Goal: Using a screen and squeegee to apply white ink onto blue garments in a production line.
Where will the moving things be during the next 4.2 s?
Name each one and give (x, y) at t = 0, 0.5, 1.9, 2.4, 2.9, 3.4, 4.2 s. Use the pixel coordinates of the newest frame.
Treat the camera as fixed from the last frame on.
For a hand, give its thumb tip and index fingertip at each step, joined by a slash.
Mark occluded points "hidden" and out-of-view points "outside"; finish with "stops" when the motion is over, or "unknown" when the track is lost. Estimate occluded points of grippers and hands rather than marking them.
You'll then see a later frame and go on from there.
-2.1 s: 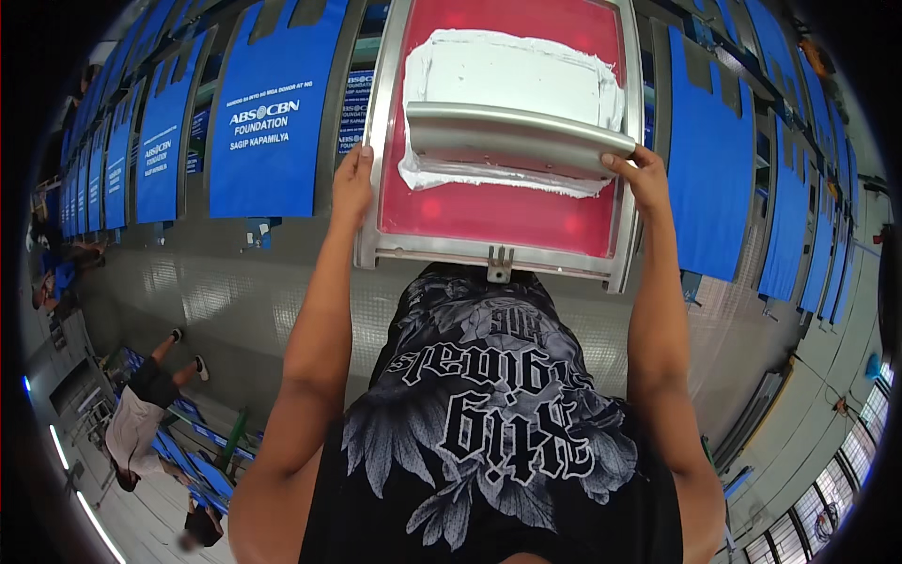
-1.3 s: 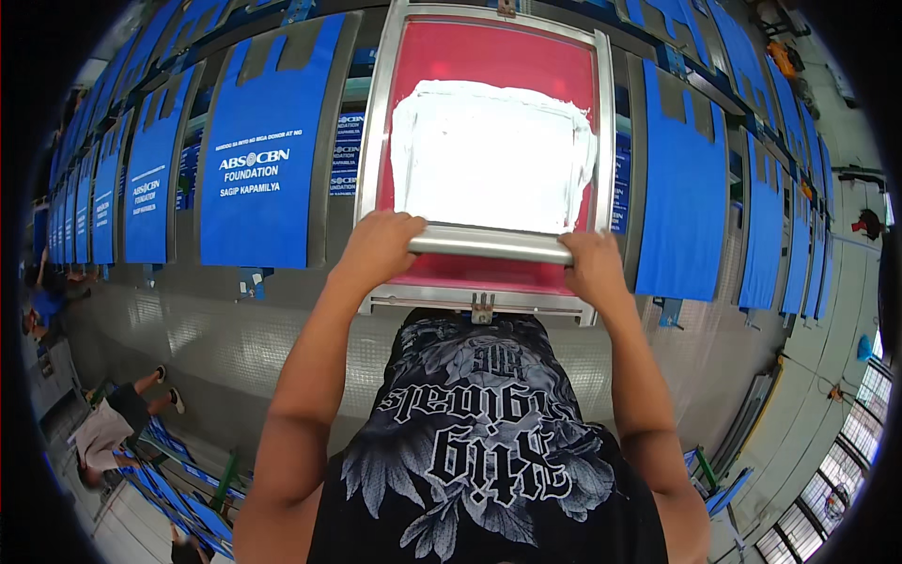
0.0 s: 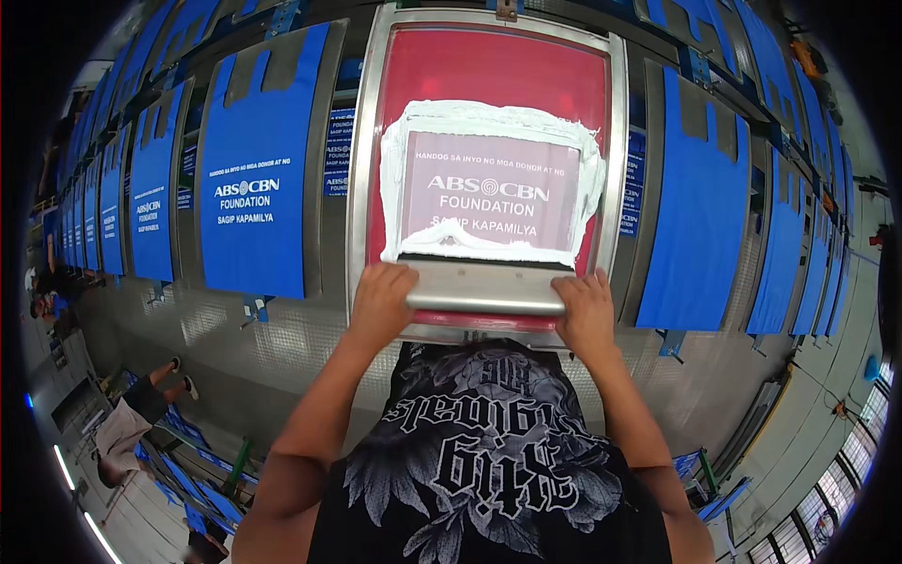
red printing screen with metal frame: (493, 175) (493, 175) (483, 180) (477, 185) (498, 193) (683, 233) (685, 232)
metal-handled squeegee: (486, 288) (484, 288) (465, 229) (481, 252) (503, 217) (679, 266) (682, 244)
left hand: (405, 293)/(416, 274) (397, 293)/(413, 273) (485, 357)/(478, 373) (476, 341)/(461, 360) (355, 239)/(347, 223) (583, 261)/(564, 242) (601, 251)/(580, 233)
right hand: (571, 306)/(556, 281) (573, 306)/(559, 283) (557, 248)/(532, 223) (577, 278)/(580, 250) (592, 238)/(592, 221) (732, 291)/(730, 276) (733, 268)/(730, 252)

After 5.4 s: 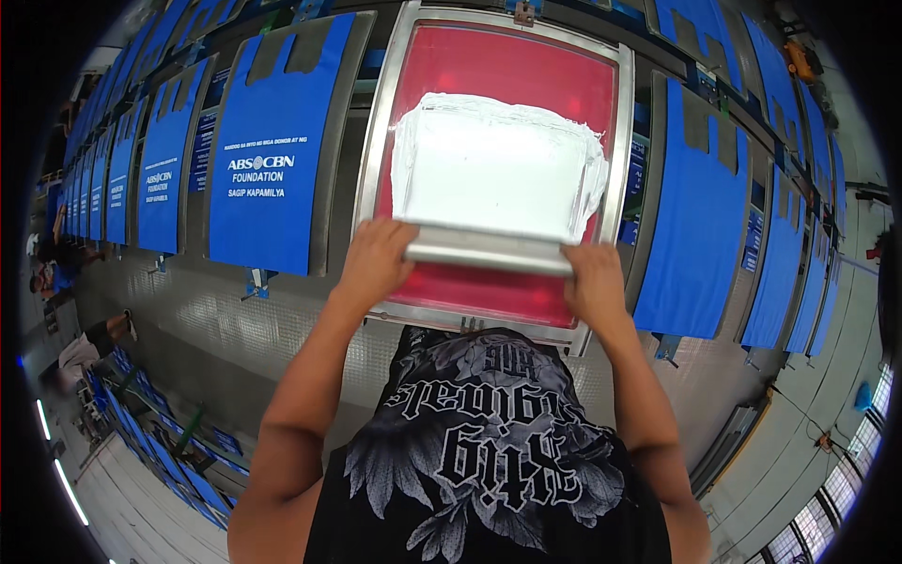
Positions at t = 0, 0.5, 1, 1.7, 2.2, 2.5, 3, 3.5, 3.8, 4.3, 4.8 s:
red printing screen with metal frame: (493, 166) (493, 166) (493, 166) (493, 166) (493, 166) (493, 166) (497, 172) (495, 162) (496, 173) (519, 182) (679, 227)
metal-handled squeegee: (488, 250) (508, 144) (514, 134) (492, 221) (510, 121) (501, 92) (494, 101) (466, 270) (496, 230) (541, 221) (690, 272)
left hand: (404, 259)/(413, 233) (440, 140)/(435, 121) (448, 134)/(444, 115) (415, 217)/(415, 194) (448, 123)/(437, 101) (422, 181)/(401, 153) (479, 344)/(476, 358) (478, 333)/(468, 351) (471, 325)/(451, 334) (383, 244)/(375, 227) (601, 270)/(585, 250)
right hand: (578, 275)/(567, 251) (594, 169)/(581, 150) (598, 162)/(586, 141) (589, 247)/(575, 223) (595, 149)/(581, 131) (602, 124)/(584, 98) (566, 123)/(549, 94) (539, 296)/(529, 268) (580, 259)/(587, 236) (626, 249)/(629, 231) (738, 308)/(740, 294)

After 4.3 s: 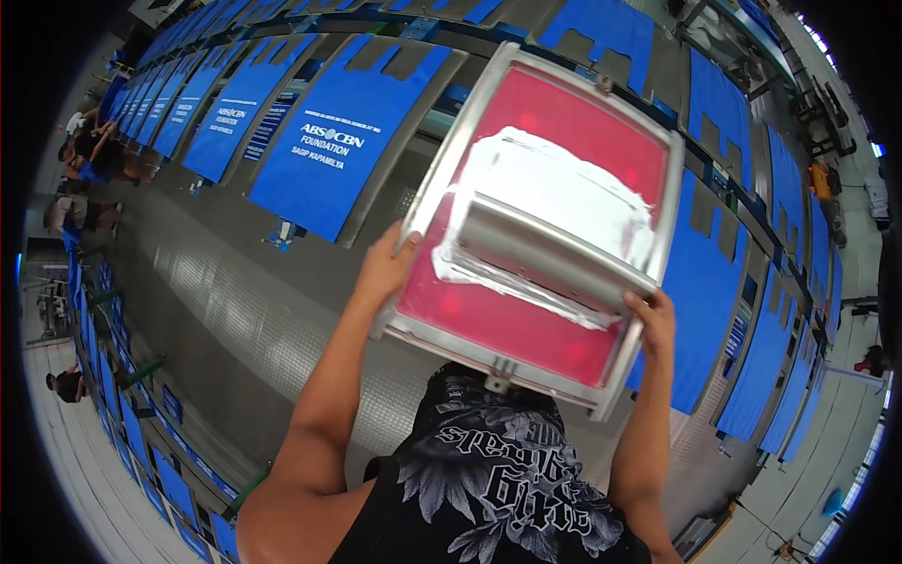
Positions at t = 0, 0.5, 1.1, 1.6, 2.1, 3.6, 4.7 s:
red printing screen with metal frame: (544, 226) (676, 304) (679, 316) stops
metal-handled squeegee: (555, 261) (679, 344) (681, 347) (679, 332) (671, 361) (666, 383) (706, 261)
left hand: (417, 233)/(412, 222) (599, 316)/(587, 298) (604, 326)/(590, 311) (606, 315)/(588, 298) (626, 332)/(613, 300) (628, 372)/(642, 357) (703, 263)/(706, 232)
right hand: (626, 298)/(631, 285) (720, 384)/(724, 371) (720, 375)/(721, 364) (717, 364)/(718, 353) (710, 389)/(713, 375) (695, 406)/(694, 387) (744, 301)/(741, 283)

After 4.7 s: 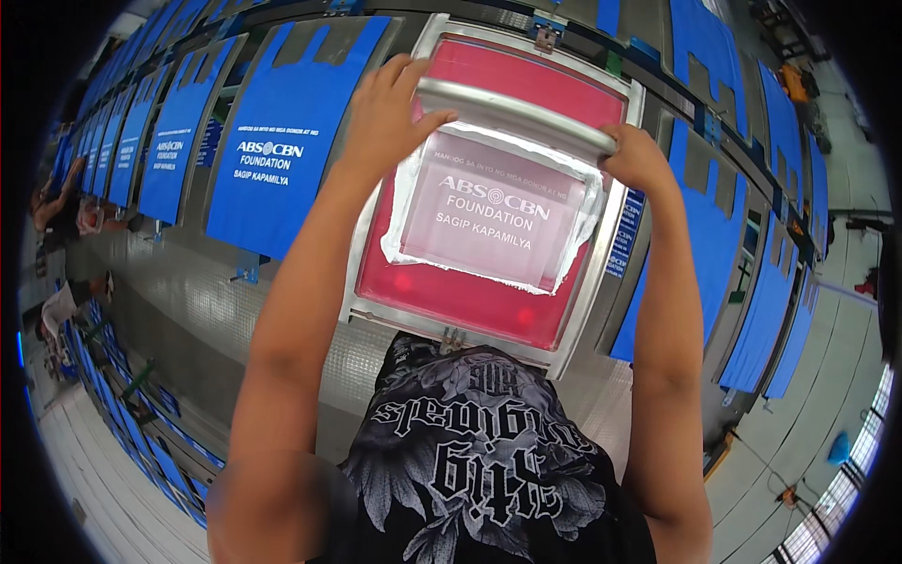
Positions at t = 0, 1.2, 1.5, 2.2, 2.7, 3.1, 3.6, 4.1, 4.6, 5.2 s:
red printing screen with metal frame: (495, 197) (498, 186) (506, 192) (652, 268) (669, 269) stops
metal-handled squeegee: (514, 117) (468, 269) (492, 233) (655, 311) (679, 303) (677, 298) (670, 321) (700, 267) (668, 342) (670, 329)
left hand: (447, 112)/(428, 73) (456, 346)/(441, 358) (398, 278)/(391, 274) (549, 290)/(536, 269) (597, 293)/(579, 273) (600, 290)/(580, 271) (603, 302)/(590, 274) (659, 261)/(672, 245) (622, 343)/(637, 328) (622, 327)/(635, 311)
right hand: (606, 162)/(598, 139) (555, 304)/(554, 277) (564, 272)/(571, 255) (701, 347)/(705, 332) (722, 328)/(723, 314) (717, 329)/(717, 314) (711, 347)/(716, 331) (728, 296)/(730, 282) (700, 363)/(701, 348) (704, 349)/(702, 332)

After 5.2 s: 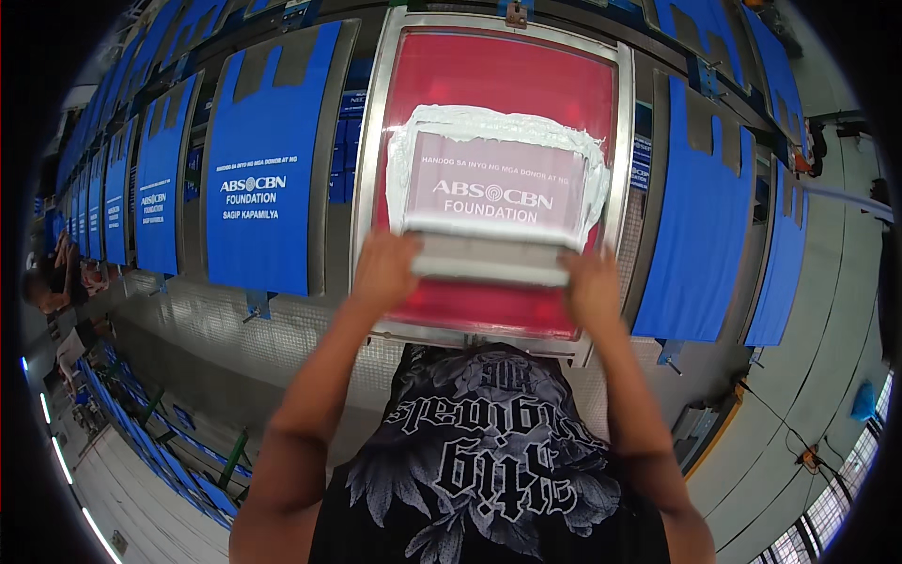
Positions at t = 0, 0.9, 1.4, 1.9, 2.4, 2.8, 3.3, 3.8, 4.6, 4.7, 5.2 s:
red printing screen with metal frame: (495, 178) (495, 178) (485, 176) (492, 175) (483, 176) (475, 188) (662, 235) (684, 234) stops
metal-handled squeegee: (489, 259) (505, 122) (481, 107) (469, 228) (484, 264) (474, 233) (668, 279) (691, 266) (684, 293) (682, 302) (695, 239)
left hand: (408, 269)/(418, 246) (436, 132)/(430, 108) (473, 363)/(462, 363) (486, 359)/(475, 377) (472, 342)/(459, 362) (330, 248)/(325, 239) (547, 276)/(532, 254) (600, 278)/(583, 261) (638, 293)/(622, 263) (670, 318)/(673, 292) (648, 245)/(662, 224)
right hand: (575, 281)/(561, 257) (595, 150)/(579, 123) (574, 135)/(557, 108) (555, 255)/(531, 228) (578, 295)/(582, 268) (556, 247)/(559, 228) (722, 310)/(722, 293) (737, 290)/(737, 274) (733, 313)/(734, 297) (731, 324)/(730, 312) (726, 263)/(723, 252)

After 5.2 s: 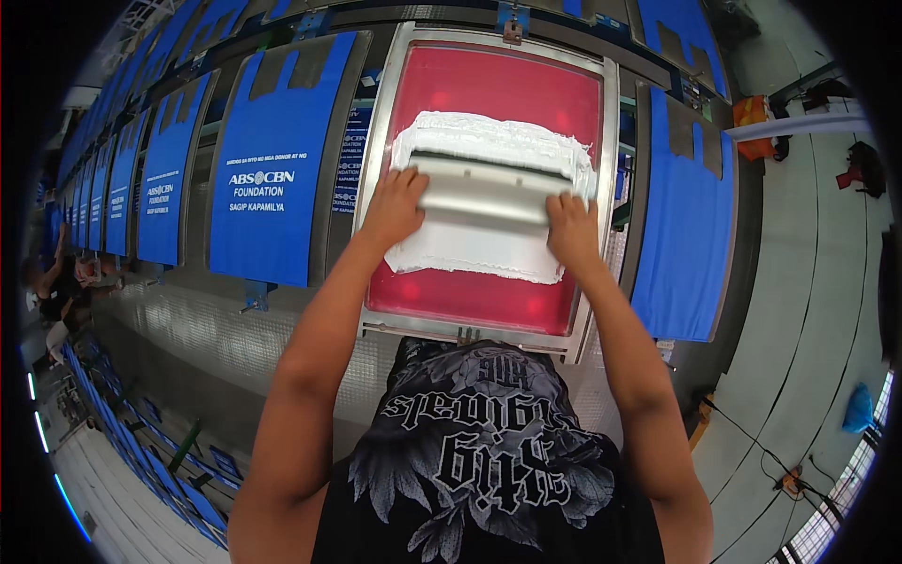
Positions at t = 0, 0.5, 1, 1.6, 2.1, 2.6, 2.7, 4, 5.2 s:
red printing screen with metal frame: (488, 186) (488, 186) (488, 186) (488, 186) (488, 186) (488, 190) (489, 185) (506, 199) (653, 228)
metal-handled squeegee: (489, 190) (491, 201) (485, 246) (486, 220) (490, 104) (481, 113) (480, 141) (520, 242) (678, 262)
left hand: (415, 205)/(425, 178) (416, 201)/(419, 186) (407, 251)/(414, 229) (410, 223)/(415, 202) (417, 146)/(391, 111) (474, 358)/(470, 370) (479, 359)/(473, 376) (364, 259)/(357, 245) (589, 267)/(575, 256)
right hand: (560, 218)/(553, 204) (575, 224)/(563, 202) (571, 269)/(559, 241) (572, 248)/(559, 224) (591, 134)/(572, 112) (546, 133)/(530, 109) (553, 166)/(533, 139) (602, 259)/(602, 242) (723, 284)/(720, 272)

